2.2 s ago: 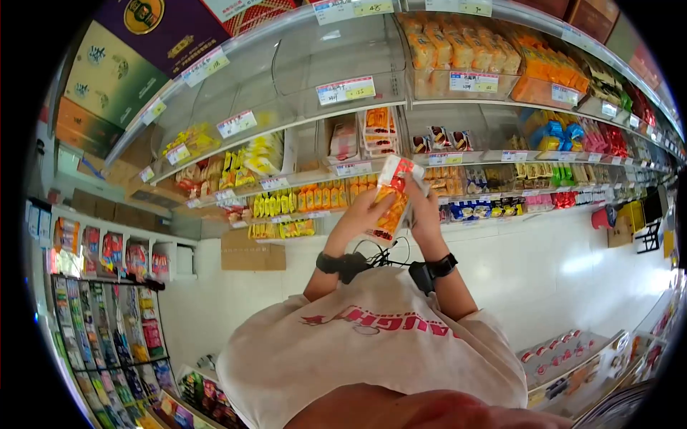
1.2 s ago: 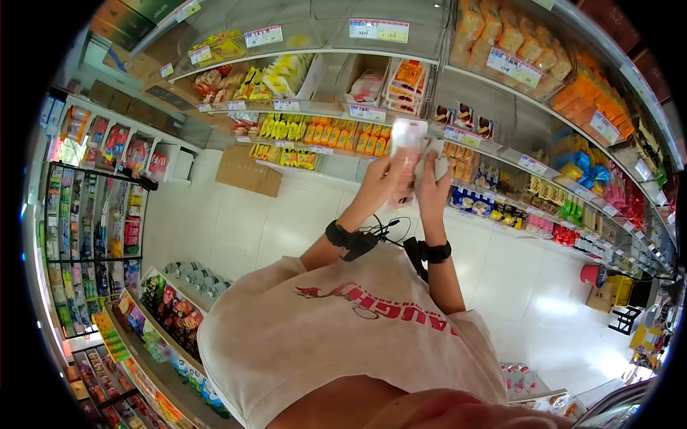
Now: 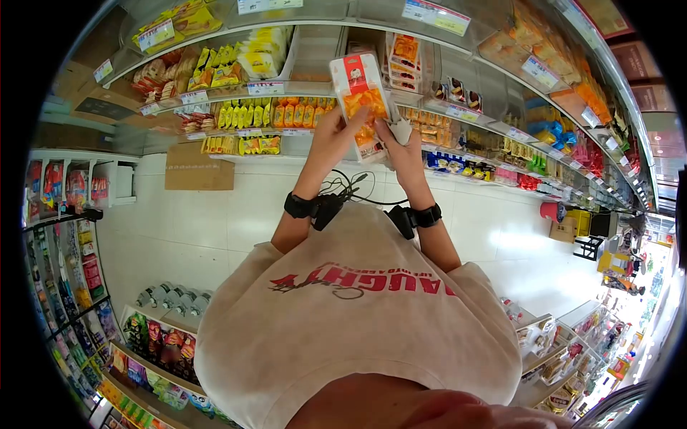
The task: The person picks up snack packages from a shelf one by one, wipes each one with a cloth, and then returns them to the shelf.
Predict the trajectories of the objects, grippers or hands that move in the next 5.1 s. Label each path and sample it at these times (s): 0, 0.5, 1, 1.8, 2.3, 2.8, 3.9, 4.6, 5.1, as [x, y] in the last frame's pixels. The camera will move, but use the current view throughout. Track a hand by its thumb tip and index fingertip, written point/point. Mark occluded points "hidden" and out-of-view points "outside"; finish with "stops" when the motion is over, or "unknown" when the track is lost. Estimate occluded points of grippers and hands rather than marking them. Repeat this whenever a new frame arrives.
grey cloth: [399, 129] [374, 107] [367, 107] [361, 123] [334, 103] [344, 119] [402, 56] [389, 52] [409, 52]
orange and white snack package: [363, 107] [343, 135] [370, 106] [317, 97] [324, 74] [320, 92] [401, 56] [405, 62] [415, 60]
left hand: [365, 112]/[369, 109] [333, 139]/[338, 139] [343, 131]/[355, 102] [289, 82]/[311, 77] [312, 87]/[321, 77] [294, 86]/[312, 91] [395, 55]/[403, 45] [375, 73]/[371, 61] [373, 58]/[367, 55]
right hand: [378, 125]/[376, 120] [361, 95]/[364, 90] [358, 95]/[358, 94] [348, 130]/[350, 120] [334, 119]/[334, 86] [323, 115]/[332, 107] [402, 64]/[411, 50] [386, 53]/[394, 46] [403, 48]/[410, 42]

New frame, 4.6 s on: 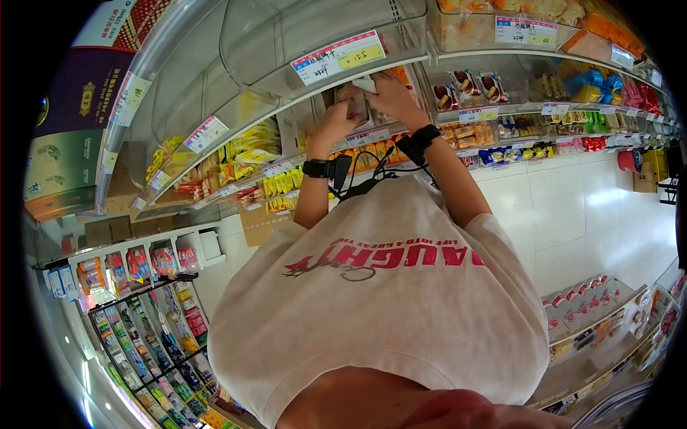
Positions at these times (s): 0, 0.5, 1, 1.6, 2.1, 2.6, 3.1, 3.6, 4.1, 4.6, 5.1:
grey cloth: [365, 86] [379, 79] [343, 115] [326, 132] [315, 160] [287, 178] [326, 179] [450, 157] [488, 175] [486, 178] [455, 169]
orange and white snack package: hidden [354, 107] [324, 122] [302, 139] [288, 150] [267, 177] [272, 181] [404, 182] [453, 157] [470, 154] [408, 165]
left hand: [363, 115]/[355, 102] [348, 105]/[343, 103] [324, 118]/[319, 111] [293, 141]/[297, 139] [295, 156]/[308, 142] [270, 184]/[290, 173] [281, 182]/[287, 174] [409, 194]/[410, 180] [452, 175]/[437, 163] [467, 183]/[453, 158] [403, 173]/[412, 175]
right hand: [360, 90]/[368, 74] [369, 80]/[375, 66] [337, 127]/[336, 111] [312, 136]/[315, 130] [318, 177]/[314, 152] [290, 186]/[283, 168] [313, 184]/[320, 179] [435, 151]/[432, 145] [472, 173]/[468, 163] [470, 186]/[471, 168] [450, 175]/[443, 169]

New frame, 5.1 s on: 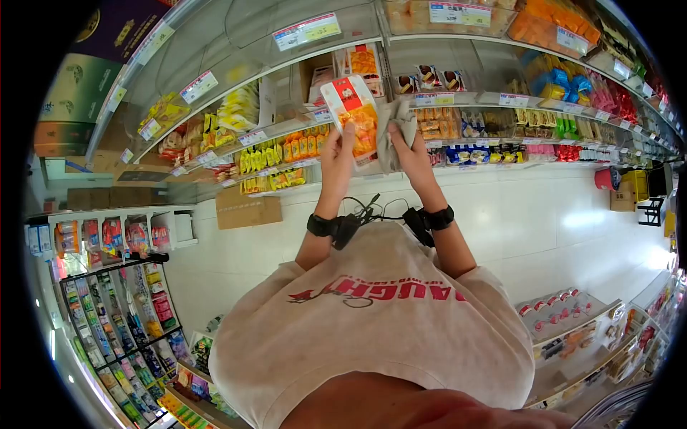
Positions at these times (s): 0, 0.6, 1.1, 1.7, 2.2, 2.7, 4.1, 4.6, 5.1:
grey cloth: [398, 129] [363, 128] [348, 128] [323, 117] [341, 76] [337, 71] [304, 111] [269, 134] [353, 103]
orange and white snack package: [355, 120] [327, 114] [334, 141] [345, 85] [351, 67] [360, 67] [354, 62] stops
orange and white snack package: [320, 84] [320, 84] [320, 84] [320, 84] hidden hidden [281, 111] [280, 138] [322, 137]
left hand: [349, 125]/[359, 131] [312, 146]/[320, 143] [298, 168]/[307, 167] [323, 115]/[332, 110] [340, 80]/[342, 67] [330, 87]/[328, 71] [246, 120]/[247, 111] [245, 133]/[268, 119] [305, 145]/[312, 124]
right hand: [392, 132]/[388, 130] [359, 116]/[357, 121] [339, 111]/[347, 107] [323, 127]/[325, 98] [346, 87]/[345, 70] [339, 74]/[342, 57] [297, 124]/[299, 108] [268, 138]/[268, 113] [350, 93]/[355, 89]

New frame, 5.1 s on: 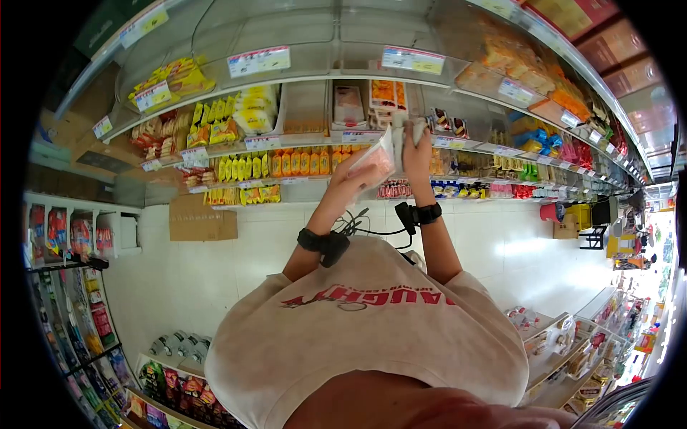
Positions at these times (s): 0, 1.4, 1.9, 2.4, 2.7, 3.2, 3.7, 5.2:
grey cloth: [406, 135] [401, 179] [400, 170] [440, 184] [464, 162] [450, 178] [424, 176] [384, 116]
orange and white snack package: [372, 161] [396, 142] [381, 145] [408, 158] [420, 170] [388, 158] [388, 148] [387, 103]
left hand: [376, 168]/[374, 147] [385, 141]/[401, 132] [375, 144]/[382, 142] [411, 156]/[415, 150] [417, 165]/[421, 160] [384, 153]/[389, 149] [396, 158]/[394, 150] [376, 107]/[384, 97]
right hand: [409, 126]/[407, 122] [394, 190]/[404, 155] [394, 180]/[409, 145] [432, 172]/[426, 175] [454, 164]/[456, 153] [442, 183]/[439, 175] [417, 173]/[410, 179] [389, 132]/[392, 102]

